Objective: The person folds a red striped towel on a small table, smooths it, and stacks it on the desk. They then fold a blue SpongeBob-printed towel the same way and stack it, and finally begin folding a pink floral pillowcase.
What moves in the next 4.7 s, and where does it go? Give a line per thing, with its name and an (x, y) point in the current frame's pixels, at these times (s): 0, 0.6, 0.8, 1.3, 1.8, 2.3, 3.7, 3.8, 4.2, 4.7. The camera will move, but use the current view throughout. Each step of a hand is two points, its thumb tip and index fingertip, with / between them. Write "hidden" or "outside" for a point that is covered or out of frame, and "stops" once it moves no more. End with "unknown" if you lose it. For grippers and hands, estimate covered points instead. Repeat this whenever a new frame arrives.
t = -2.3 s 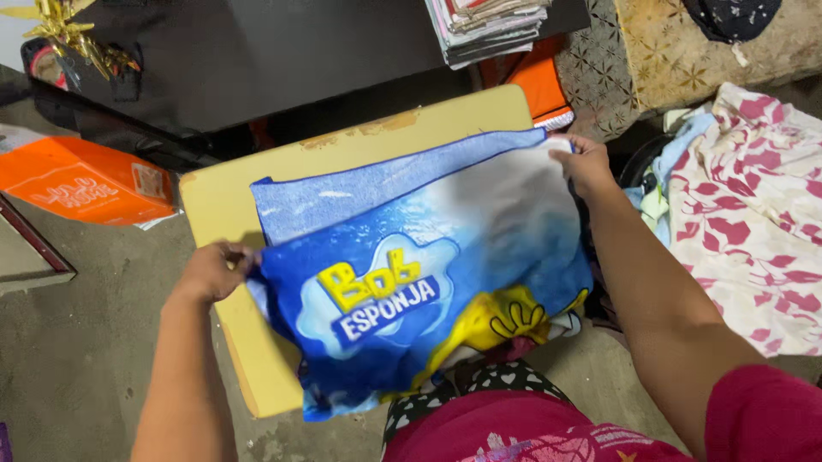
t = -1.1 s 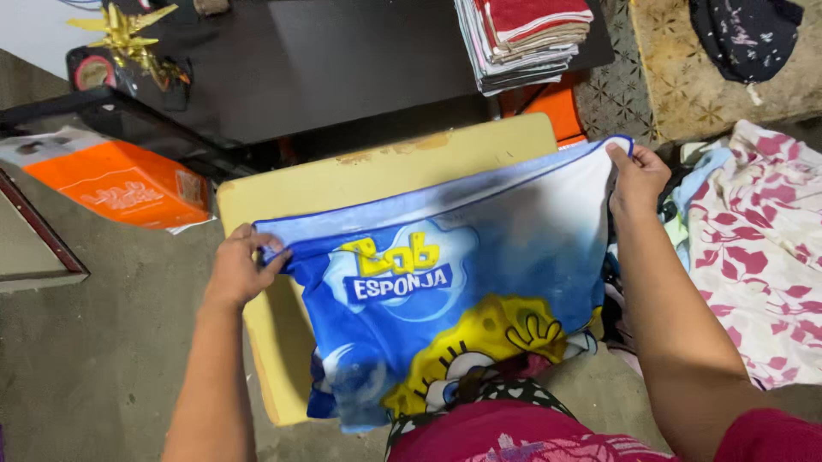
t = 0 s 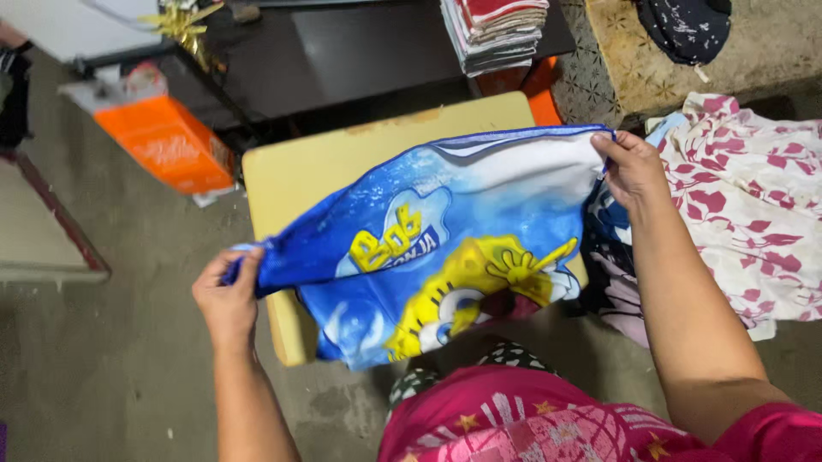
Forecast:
blue SpongeBob towel: (439, 244) (538, 385) (513, 395) (495, 387) (521, 355) (491, 368) (485, 410) (485, 422) (489, 403) (484, 359)
left hand: (257, 252)/(254, 254) outside outside (286, 451)/(284, 457) outside (316, 435)/(307, 439) (397, 407)/(396, 393) (475, 400)/(467, 382) (492, 355)/(474, 364) (490, 336)/(477, 344)
right hand: (598, 137)/(597, 134) (699, 264)/(688, 256) (694, 241)/(695, 236) (676, 245)/(683, 241) (669, 228)/(676, 225) (646, 237)/(655, 233) (596, 327)/(585, 317) (550, 355)/(536, 346) (510, 356)/(510, 348) (465, 384)/(460, 355)

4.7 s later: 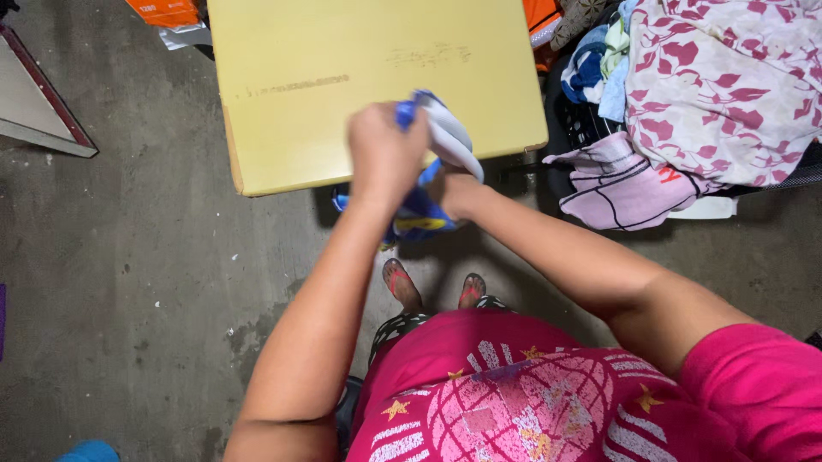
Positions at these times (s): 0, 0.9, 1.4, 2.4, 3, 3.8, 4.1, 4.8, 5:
blue SpongeBob towel: (424, 173) (362, 168) (378, 111) (408, 56) (399, 69) (400, 80) (403, 127) (402, 81) (400, 81)
left hand: (416, 110)/(406, 126) (238, 119)/(250, 140) (278, 115)/(262, 107) outside (385, 60)/(364, 34) (366, 182)/(352, 189) (359, 216)/(353, 216) (305, 116)/(303, 118) (335, 121)/(327, 118)
right hand: (411, 216)/(411, 196) (466, 161)/(466, 140) (499, 54)/(504, 36) outside (440, 37)/outside (477, 167)/(482, 163) (482, 189)/(483, 185) (514, 97)/(498, 109) (492, 89)/(490, 88)

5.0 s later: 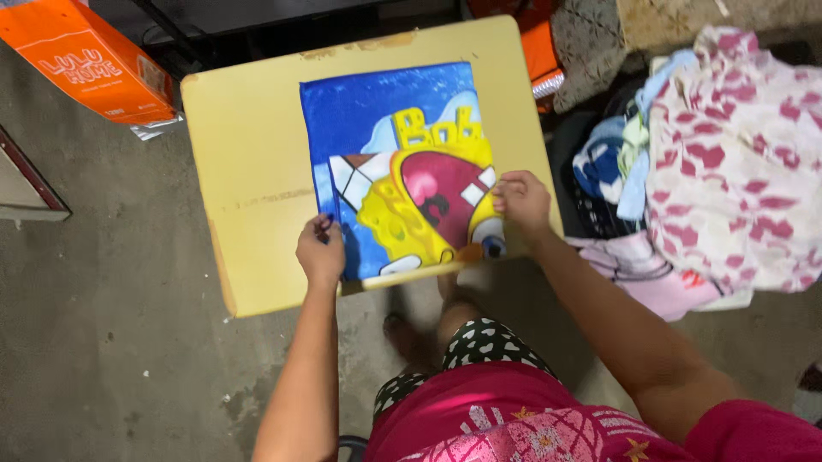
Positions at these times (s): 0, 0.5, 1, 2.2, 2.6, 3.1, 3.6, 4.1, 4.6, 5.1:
blue SpongeBob towel: (401, 173) (409, 173) (399, 168) (399, 198) (355, 219) (438, 136) (406, 42) (360, 151) (371, 179) (372, 177)
left hand: (332, 220)/(323, 214) (328, 195)/(313, 181) (332, 177)/(322, 178) (296, 179)/(296, 181) (179, 162)/(184, 173) (323, 233)/(313, 217) (207, 118)/(187, 83) (269, 256)/(265, 235) (257, 255)/(227, 258) (248, 244)/(240, 256)
right hand: (501, 180)/(498, 177) (358, 182)/(351, 165) (356, 190)/(354, 184) (408, 59)/(413, 40) (453, 55)/outside outside outside (538, 168)/(525, 164) (529, 153)/(534, 145) (468, 224)/(473, 198)

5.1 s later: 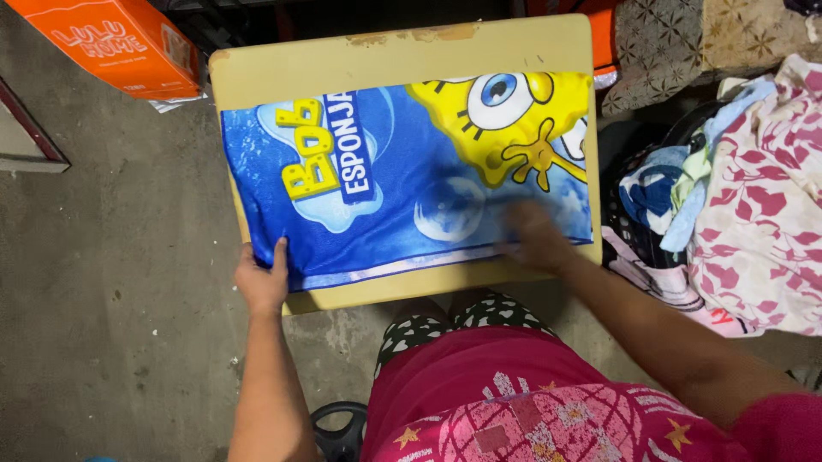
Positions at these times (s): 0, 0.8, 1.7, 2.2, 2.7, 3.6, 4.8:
left hand: (277, 240)/(268, 250) (266, 190)/(236, 183) (214, 135)/(215, 136) (251, 189)/(246, 196) (272, 262)/(263, 263) (454, 253)/(448, 215) (362, 130)/(339, 102)
right hand: (505, 238)/(514, 213) (552, 147)/(572, 138) (589, 86)/(580, 82) (564, 123)/(564, 135) (571, 213)/(572, 211) (539, 216)/(558, 189) (540, 117)/(555, 77)

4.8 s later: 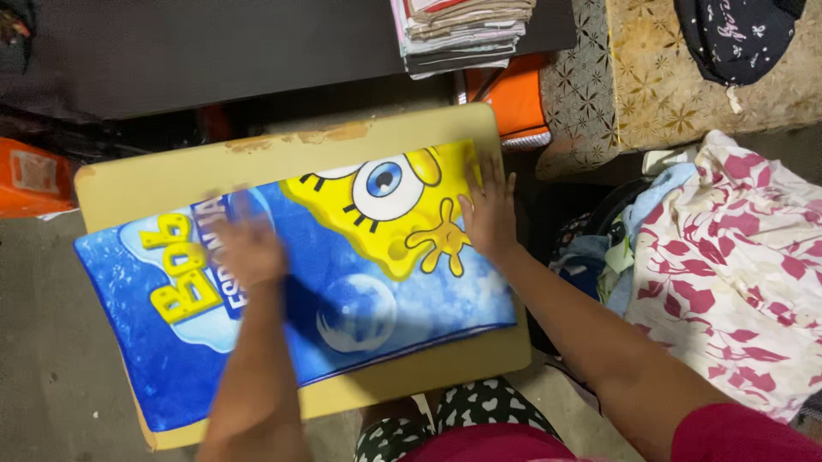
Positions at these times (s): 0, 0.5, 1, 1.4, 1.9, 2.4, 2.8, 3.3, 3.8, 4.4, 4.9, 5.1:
blue SpongeBob towel: (302, 280) (318, 276) (195, 343) (219, 309) (220, 301) (232, 292) (238, 288) (261, 314) (284, 286) (317, 314) (249, 246) (219, 193)
left hand: (266, 226)/(238, 200) (283, 317)/(243, 306) (137, 359)/(209, 315) (204, 341)/(181, 308) (189, 332)/(141, 312) (176, 341)/(138, 326) (198, 361)/(175, 369) (194, 406)/(203, 373) (230, 338)/(224, 312) (261, 340)/(242, 345) (129, 298)/(152, 292) (131, 319)/(126, 302)
right hand: (460, 200)/(468, 161) (471, 234)/(493, 218) (238, 378)/(229, 328) (248, 339)/(236, 310) (260, 333)/(234, 312) (312, 266)/(289, 235) (348, 326)/(306, 319) (367, 323)/(339, 322) (356, 242)/(353, 245) (375, 289)/(387, 270) (349, 229)/(342, 203) (359, 241)/(354, 211)

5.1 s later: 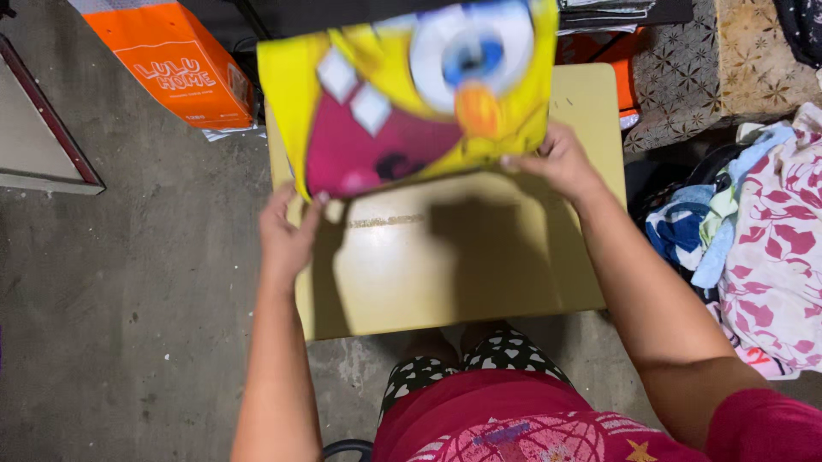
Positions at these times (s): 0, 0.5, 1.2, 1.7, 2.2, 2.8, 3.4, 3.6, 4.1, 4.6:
blue SpongeBob towel: (411, 103) (419, 232) (420, 221) (413, 225) (413, 223) (416, 247) (358, 9) outside outside (332, 7)
left hand: (324, 201)/(318, 189) (373, 292)/(359, 275) (353, 228)/(344, 226) (408, 241)/(402, 218) (374, 210)/(366, 181) (421, 233)/(400, 209) (345, 16)/(334, 19) (327, 19)/outside (351, 68)/(322, 39) (571, 169)/(575, 161)
right hand: (508, 161)/(505, 137) (501, 267)/(490, 240) (492, 195)/(502, 198) (452, 222)/(451, 209) (437, 209)/(446, 178) (469, 183)/(472, 164) (384, 84)/(395, 56) (355, 30)/(368, 7) (359, 18)/(373, 22) (572, 153)/(574, 141)

